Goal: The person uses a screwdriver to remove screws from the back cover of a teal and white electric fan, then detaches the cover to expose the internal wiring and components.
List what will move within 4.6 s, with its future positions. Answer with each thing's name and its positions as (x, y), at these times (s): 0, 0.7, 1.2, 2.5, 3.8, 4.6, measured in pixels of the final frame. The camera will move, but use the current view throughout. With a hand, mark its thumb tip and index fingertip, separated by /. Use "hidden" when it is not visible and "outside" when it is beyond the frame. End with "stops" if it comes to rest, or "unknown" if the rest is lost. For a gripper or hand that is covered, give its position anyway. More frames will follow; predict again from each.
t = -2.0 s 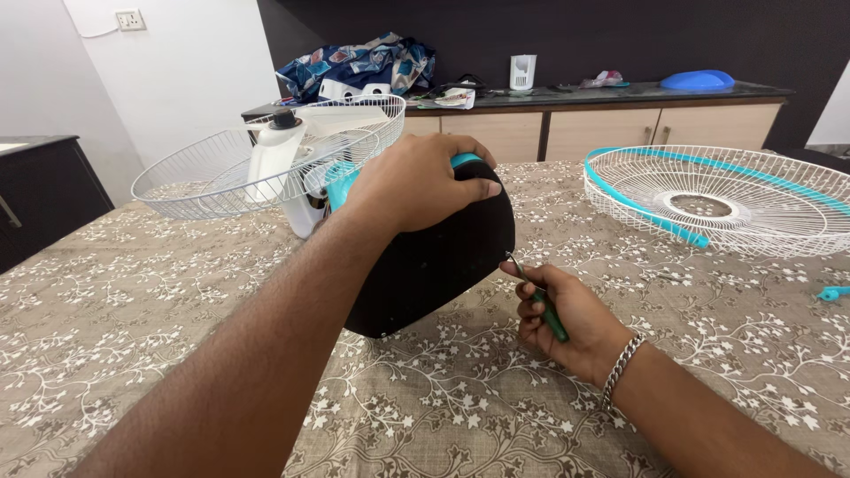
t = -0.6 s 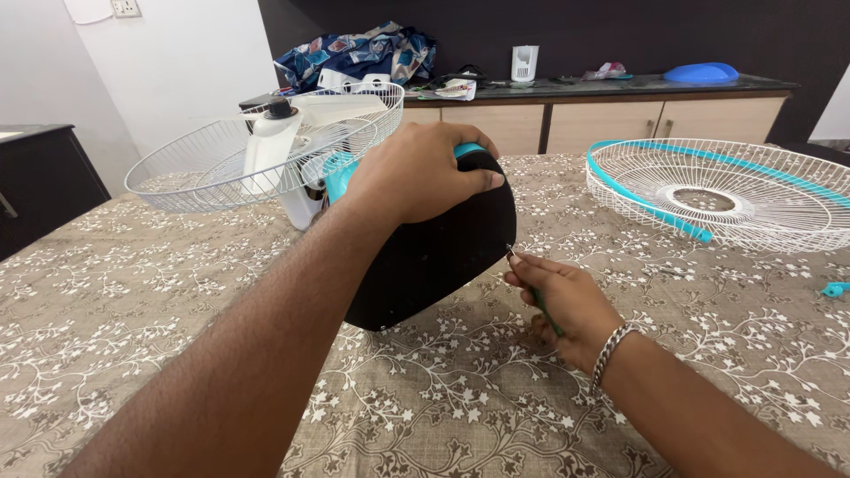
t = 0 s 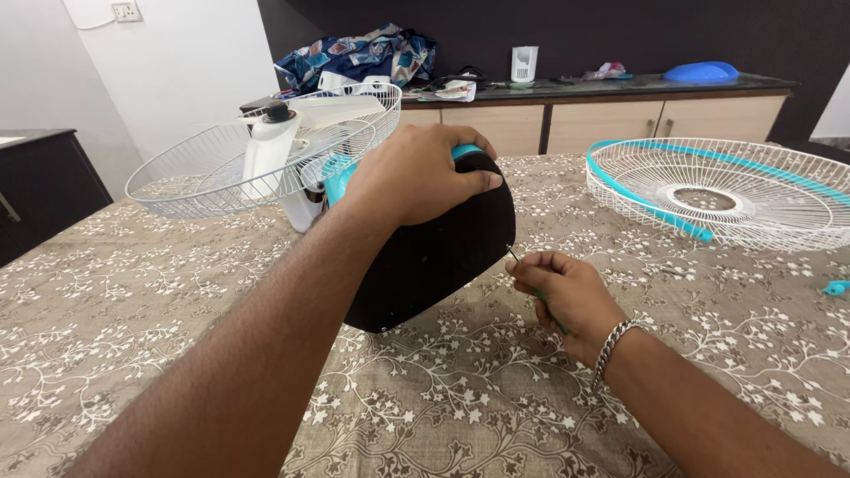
green-handled screwdriver: (537, 289) (533, 302) (535, 314) hidden hidden (540, 315)
right hand: (515, 267)/(522, 273) (517, 277)/(514, 268) (519, 243)/(512, 265) (504, 268)/(514, 257) (508, 264)/(513, 260) (517, 254)/(503, 270)

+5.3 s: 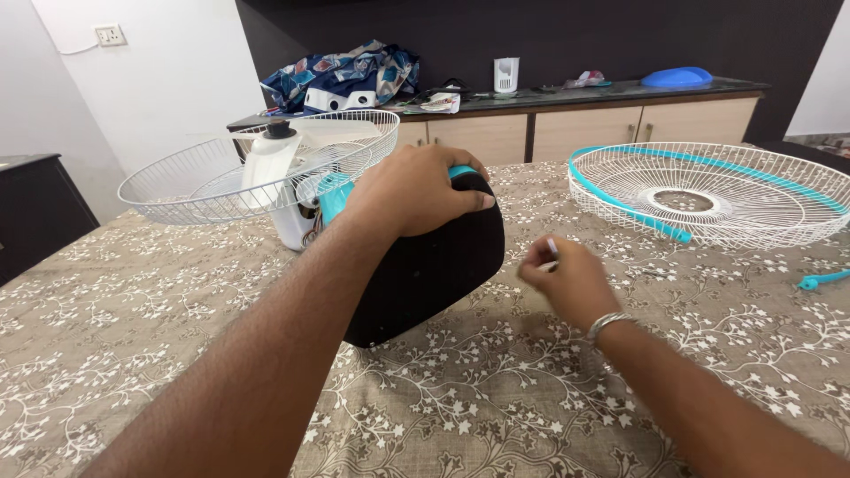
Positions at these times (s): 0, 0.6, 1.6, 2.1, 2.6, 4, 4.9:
teal and white table fan: (348, 211) (354, 210) (353, 214) (346, 199) (340, 190) (329, 191) (324, 189)
green-handled screwdriver: (552, 259) (707, 274) (475, 344) (427, 370) (427, 346) (426, 338) (437, 329)
small silver screw: (521, 272) (660, 252) hidden hidden hidden hidden hidden
small silver screw: (372, 344) (372, 344) (372, 344) (372, 344) (372, 344) (392, 301) (395, 297)
left hand: (487, 207)/(480, 182) (499, 213)/(493, 185) (367, 309)/(330, 268) (364, 276)/(336, 245) (371, 270)/(343, 244) (367, 272)/(338, 248) (371, 275)/(342, 250)
right hand: (521, 273)/(529, 273) (663, 250)/(664, 269) (447, 329)/(428, 330) (415, 335)/(395, 358) (415, 315)/(394, 332) (417, 312)/(394, 326) (410, 300)/(381, 307)

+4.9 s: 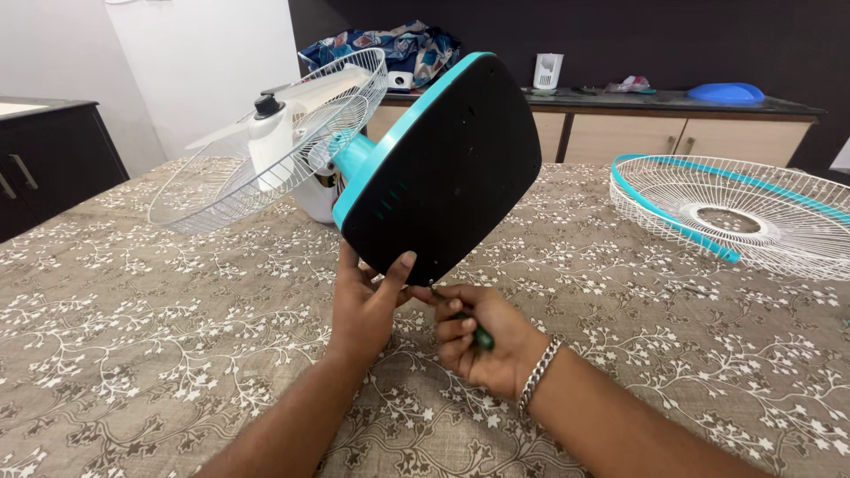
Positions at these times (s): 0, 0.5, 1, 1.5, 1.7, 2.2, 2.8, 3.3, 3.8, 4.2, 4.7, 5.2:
green-handled screwdriver: (465, 320) (464, 325) (461, 326) (461, 325) (462, 327) (463, 323) (464, 317) (454, 309) (459, 327) (455, 304) (456, 318) (453, 327)
right hand: (440, 287)/(411, 291) (450, 292)/(424, 292) (448, 294)/(423, 293) (440, 290)/(421, 296) (440, 294)/(423, 306) (443, 294)/(445, 318) (443, 290)/(420, 300) (436, 300)/(427, 295) (443, 294)/(423, 313) (436, 302)/(430, 305) (458, 287)/(434, 294) (449, 312)/(449, 328)

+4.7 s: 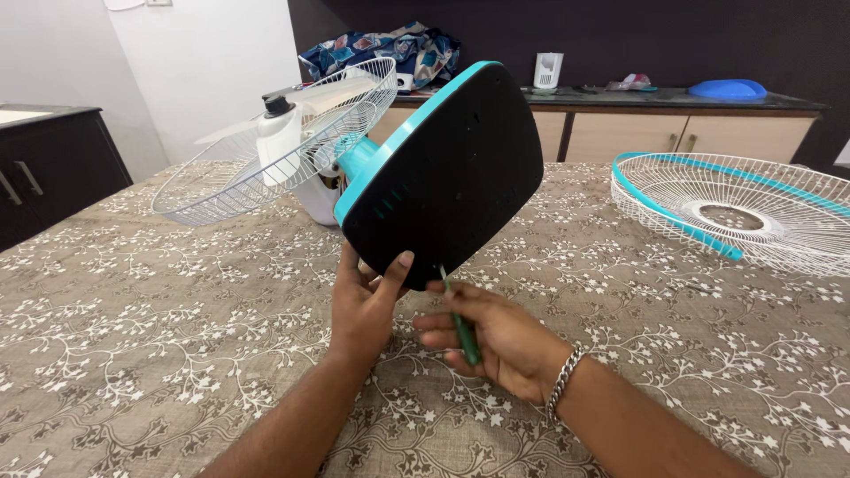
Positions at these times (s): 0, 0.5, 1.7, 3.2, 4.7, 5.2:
right hand: (461, 289)/(437, 297) (452, 314)/(453, 330) (456, 313)/(429, 326) (444, 308)/(413, 323) (450, 310)/(428, 314) (447, 308)/(427, 309)

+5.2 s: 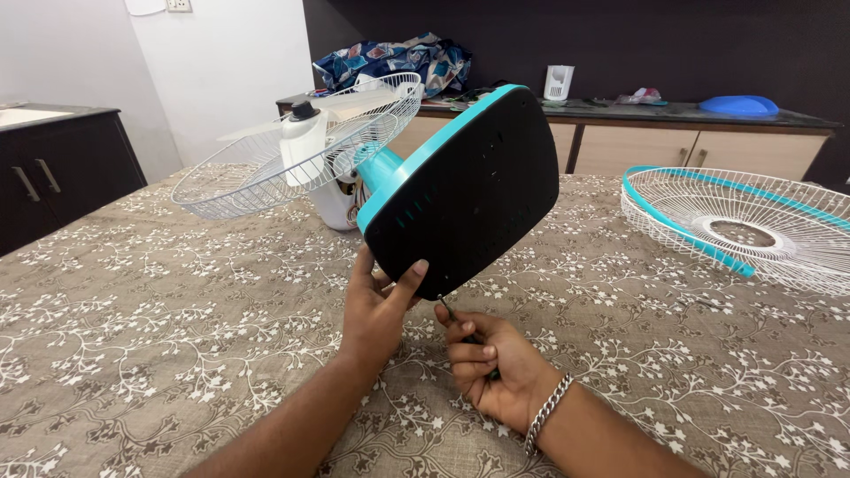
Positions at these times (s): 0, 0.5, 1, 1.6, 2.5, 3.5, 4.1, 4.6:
green-handled screwdriver: (471, 341) (463, 313) (473, 337) (463, 312) (469, 311) stops
right hand: (461, 312)/(441, 313) (456, 307)/(457, 330) (454, 305)/(436, 317) (455, 307)/(443, 303) (458, 312)/(453, 312) (459, 309)/(463, 338) (456, 308)/(448, 305) (463, 310)/(457, 296)

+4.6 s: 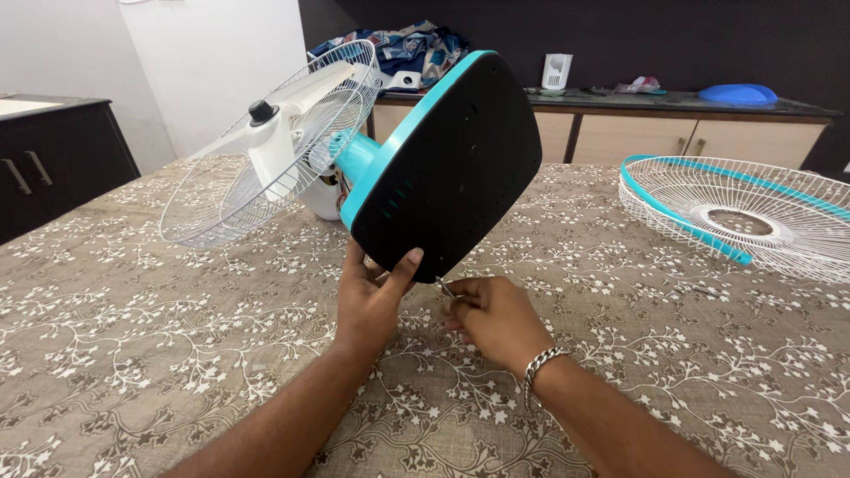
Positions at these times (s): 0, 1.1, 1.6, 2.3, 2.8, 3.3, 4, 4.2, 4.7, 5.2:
teal and white table fan: (367, 161) (363, 164) (364, 164) (362, 165) (361, 163) (363, 164) (363, 166) (363, 167) (374, 181) (384, 191)
green-handled screwdriver: (462, 301) (468, 297) (487, 339) (488, 329) (483, 322) (475, 316) (481, 297) (490, 278) (716, 262) (725, 283)
small silver screw: (438, 280) (442, 278) (447, 278) (443, 275) (440, 273) (443, 274) (441, 282) (456, 284) (680, 280) (683, 294)
left hand: (414, 255)/(387, 222) (417, 255)/(389, 225) (419, 255)/(390, 225) (420, 253)/(391, 225) (418, 253)/(390, 224) (420, 254)/(390, 224) (421, 254)/(391, 225) (424, 254)/(393, 222) (433, 276)/(408, 249) (441, 280)/(408, 232)
right hand: (455, 301)/(450, 287) (462, 302)/(456, 289) (461, 273)/(444, 300) (453, 270)/(440, 294) (450, 276)/(442, 285) (451, 271)/(437, 287) (450, 279)/(451, 288) (456, 288)/(460, 291) (681, 279)/(690, 276) (686, 296)/(702, 293)

